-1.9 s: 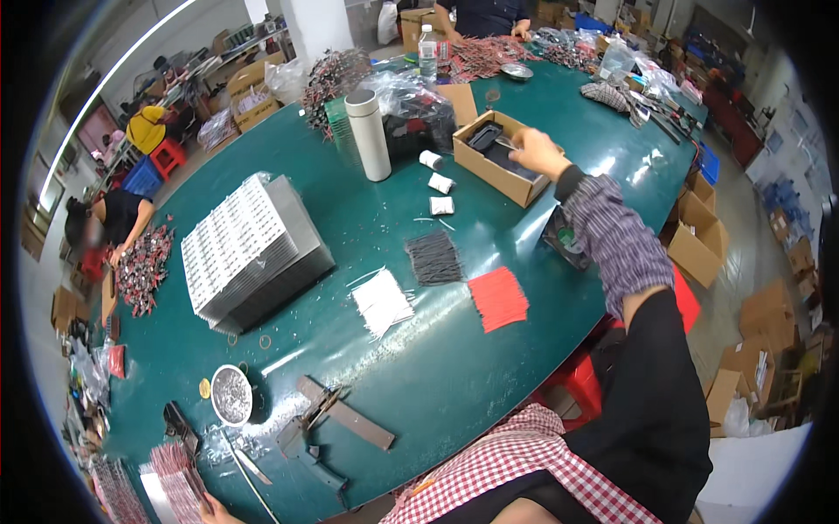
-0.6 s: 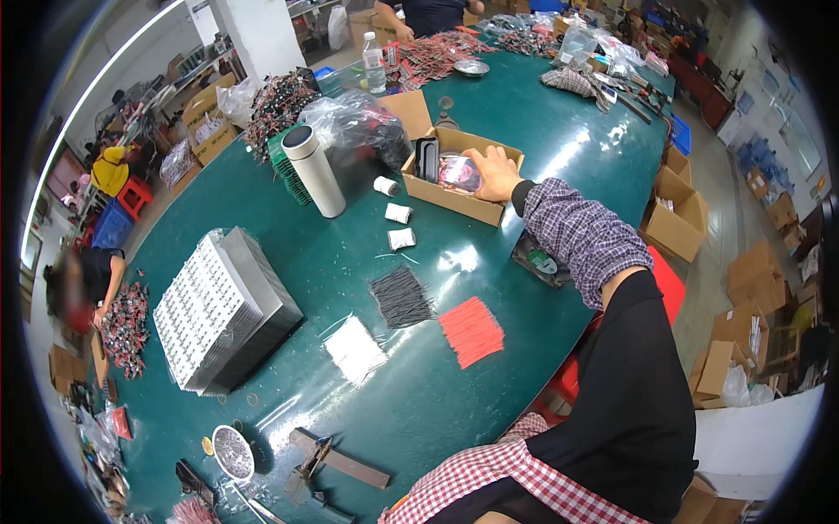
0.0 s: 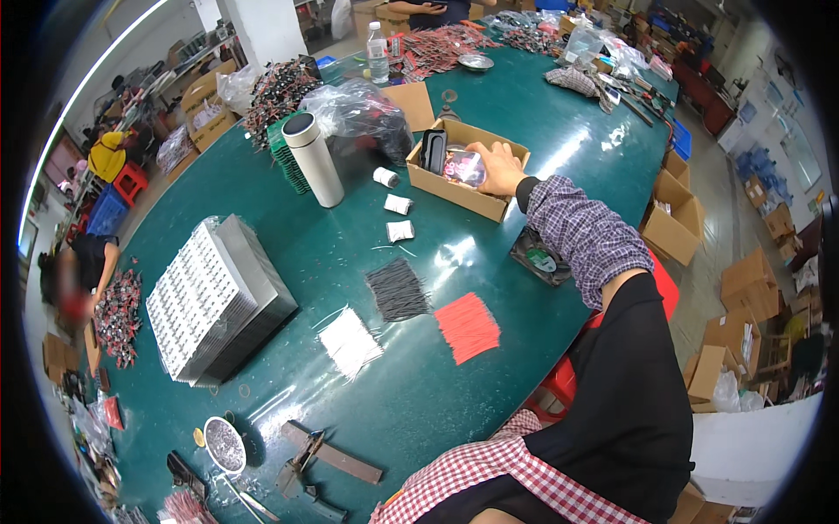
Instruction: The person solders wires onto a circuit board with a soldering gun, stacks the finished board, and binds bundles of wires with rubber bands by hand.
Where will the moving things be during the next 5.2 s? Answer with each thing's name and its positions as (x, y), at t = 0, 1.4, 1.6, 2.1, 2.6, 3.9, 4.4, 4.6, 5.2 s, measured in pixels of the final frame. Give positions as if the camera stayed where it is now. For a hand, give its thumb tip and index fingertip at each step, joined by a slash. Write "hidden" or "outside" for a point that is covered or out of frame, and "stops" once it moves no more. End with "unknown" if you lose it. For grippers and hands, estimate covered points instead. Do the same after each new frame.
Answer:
bundle of black wires: (396, 290) (396, 290) (396, 290) (392, 292) (385, 285) (396, 242) (375, 280) (374, 284) (384, 312)
left hand: outside outside outside outside/(246, 517) (259, 517)/(247, 508) (255, 489)/(245, 479) (257, 481)/(247, 471) (261, 477)/(251, 468) (273, 455)/(262, 443)
right hand: (477, 190)/(471, 149) (489, 187)/(478, 149) (460, 188)/(441, 154) (417, 315)/(386, 261) (400, 279)/(394, 271) (404, 258)/(399, 246) (394, 280)/(388, 269) (389, 280)/(388, 273) (380, 323)/(372, 316)

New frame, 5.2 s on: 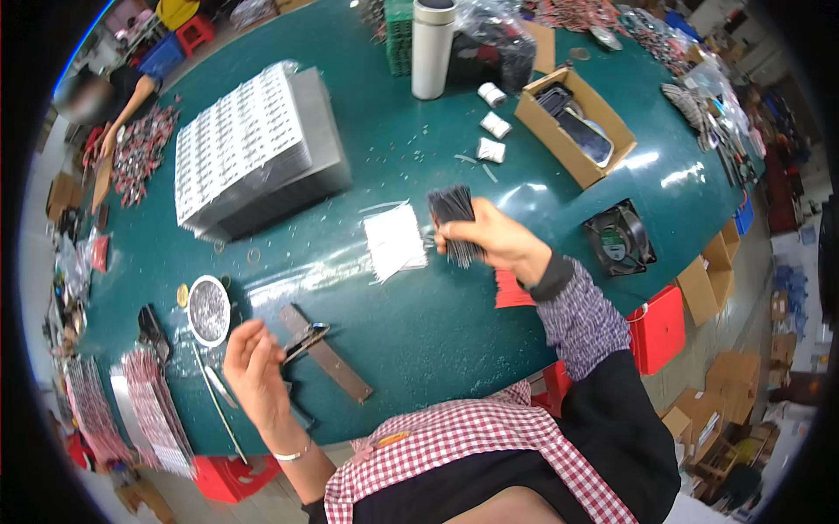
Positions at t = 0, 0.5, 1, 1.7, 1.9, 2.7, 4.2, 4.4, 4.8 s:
bundle of black wires: (454, 223) (419, 385) (415, 392) (419, 387) (400, 377) (401, 366) (461, 244) (452, 252) (452, 250)
left hand: (266, 338)/(258, 321) (409, 337)/(429, 325) (410, 373)/(417, 327) (393, 369)/(387, 357) (384, 372)/(380, 360) (357, 316)/(372, 304) (400, 295)/(400, 299) (385, 289)/(385, 292) (413, 281)/(411, 284)
right hand: (442, 233)/(435, 222) (405, 389)/(389, 379) (406, 397)/(392, 393) (394, 395)/(385, 383) (383, 403)/(377, 388) (391, 378)/(398, 386) (461, 223)/(449, 233) (451, 235)/(437, 237) (452, 227)/(432, 234)

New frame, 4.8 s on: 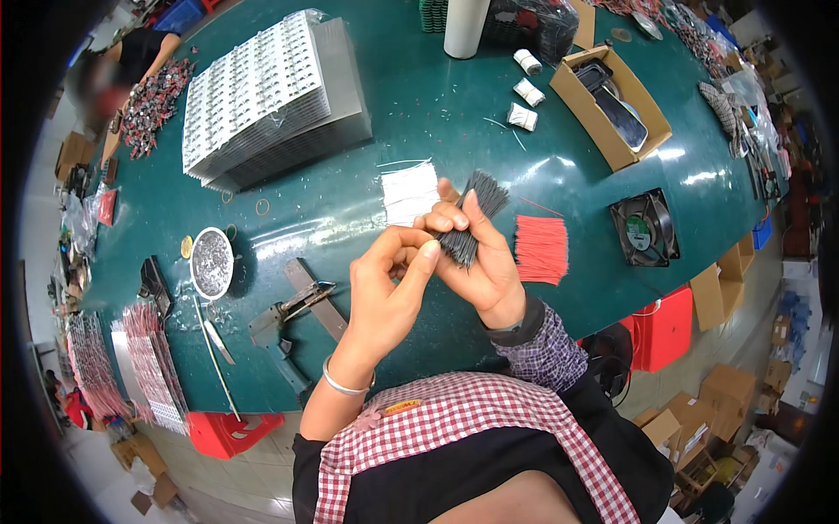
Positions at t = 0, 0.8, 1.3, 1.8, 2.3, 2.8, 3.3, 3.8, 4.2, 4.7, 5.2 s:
bundle of black wires: (472, 216) (474, 216) (462, 226) (463, 230) (416, 340) (417, 291) (430, 258) (431, 276) (385, 340) (473, 230) (387, 295)
tan rubber band: (262, 207) (262, 207) (262, 207) (262, 207) (262, 207) (269, 210) (394, 263) (382, 266) (397, 292) (404, 250) (398, 289)
left hand: (428, 246)/(425, 249) (446, 260)/(444, 262) (404, 260)/(395, 262) (404, 266)/(399, 263) (408, 301)/(418, 278) (268, 214)/(263, 214) (390, 267)/(384, 265) (333, 226)/(357, 233) (406, 280)/(400, 241) (307, 259)/(318, 253) (418, 309)/(401, 220)
right hand: (475, 192)/(453, 197) (488, 190)/(464, 203) (465, 203)/(446, 214) (449, 220)/(440, 230) (400, 351)/(410, 358) (402, 290)/(410, 307) (402, 261)/(398, 268) (401, 290)/(411, 297) (390, 354)/(394, 332) (448, 239)/(440, 235) (392, 318)/(387, 296)

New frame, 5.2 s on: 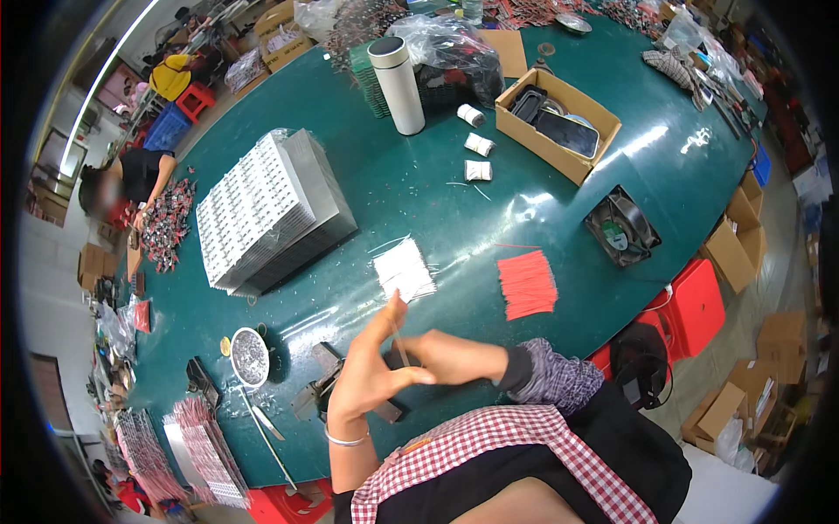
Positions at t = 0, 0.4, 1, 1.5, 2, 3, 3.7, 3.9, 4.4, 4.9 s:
bundle of black wires: (397, 358) (439, 286) (419, 334) (464, 270) (529, 181) stops
bundle of red wires: (527, 284) (527, 284) (527, 284) (527, 284) (527, 284) (520, 281) (529, 277) (539, 263) (492, 287) (462, 324)
tan rubber band: (401, 351) (412, 325) (394, 329) (477, 277) (497, 243) (528, 182) stops
tan rubber band: (262, 331) (262, 331) (262, 331) (262, 331) (262, 331) (262, 331) (282, 329) (290, 327) (311, 324) (405, 319)
left hand: (419, 363)/(390, 294) (395, 336)/(392, 352) (393, 343)/(396, 288) (389, 319)/(387, 311) (299, 338)/(300, 333) (251, 365)/(256, 360) (270, 330)/(266, 327) (273, 331)/(271, 327) (321, 329)/(320, 322) (404, 323)/(404, 308)
right hand: (404, 376)/(398, 358) (419, 286)/(418, 302) (403, 355)/(421, 358) (458, 294)/(457, 269) (537, 204)/(540, 162) (545, 279)/(532, 269) (549, 282)/(540, 273) (546, 274)/(543, 263) (484, 291)/(475, 278) (444, 329)/(437, 325)

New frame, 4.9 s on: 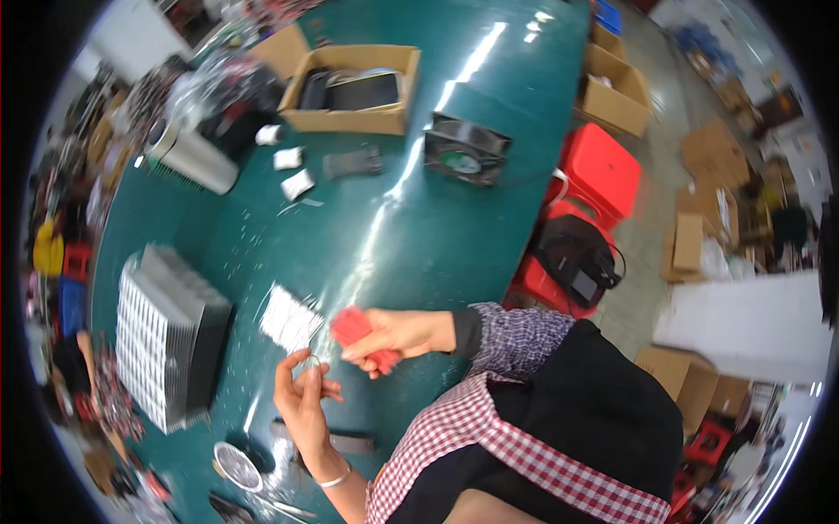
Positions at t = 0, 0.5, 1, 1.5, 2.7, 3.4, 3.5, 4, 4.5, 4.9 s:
bundle of red wires: (362, 338) (368, 333) (370, 359) (409, 393) (409, 399) (399, 407) (400, 406) (402, 398) (391, 413) (371, 376)
tan rubber band: (312, 363) (324, 357) hidden hidden hidden hidden hidden hidden hidden (354, 366)
left hand: (313, 367)/(307, 352) (330, 360)/(317, 334) (270, 345)/(298, 300) (414, 411)/(404, 362) (399, 389)/(399, 359) (416, 385)/(405, 366) (406, 376)/(400, 375) (388, 361)/(382, 358) (350, 392)/(353, 350) (356, 384)/(323, 335)
right hand: (349, 352)/(344, 350) (347, 357)/(350, 359) (351, 385)/(355, 382) (389, 422)/(394, 416) (391, 408)/(404, 408) (400, 429)/(404, 423) (396, 429)/(403, 424) (390, 416)/(393, 412) (395, 424)/(405, 424) (373, 382)/(369, 381)

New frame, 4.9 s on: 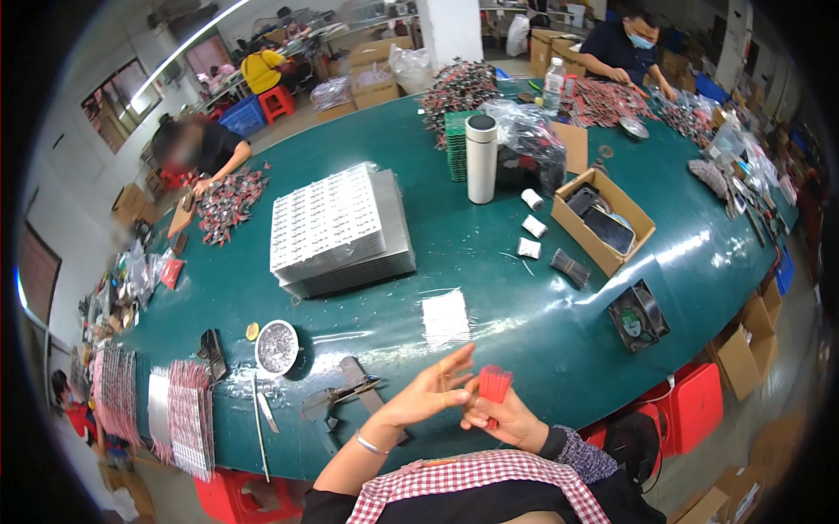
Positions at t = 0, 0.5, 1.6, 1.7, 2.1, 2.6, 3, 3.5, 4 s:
bundle of red wires: (493, 392) (447, 438) (471, 392) (447, 429) (520, 347) (482, 367) (483, 382) (575, 244) (570, 251)
tan rubber band: (469, 381) (471, 403) (450, 383) (469, 383) (486, 363) (487, 366) hidden hidden hidden
left hand: (468, 390)/(470, 345) (483, 388)/(485, 372) (479, 400)/(471, 339) (485, 409)/(487, 361) (462, 370)/(456, 389) (470, 362)/(472, 324) (489, 369)/(484, 352) (472, 386)/(473, 379) (490, 403)/(489, 393)
right hand: (476, 400)/(469, 398) (448, 459)/(447, 443) (446, 408)/(448, 394) (442, 431)/(443, 418) (501, 339)/(492, 351) (465, 384)/(471, 386) (476, 395)/(480, 390) (573, 257)/(585, 234) (469, 353)/(447, 283)

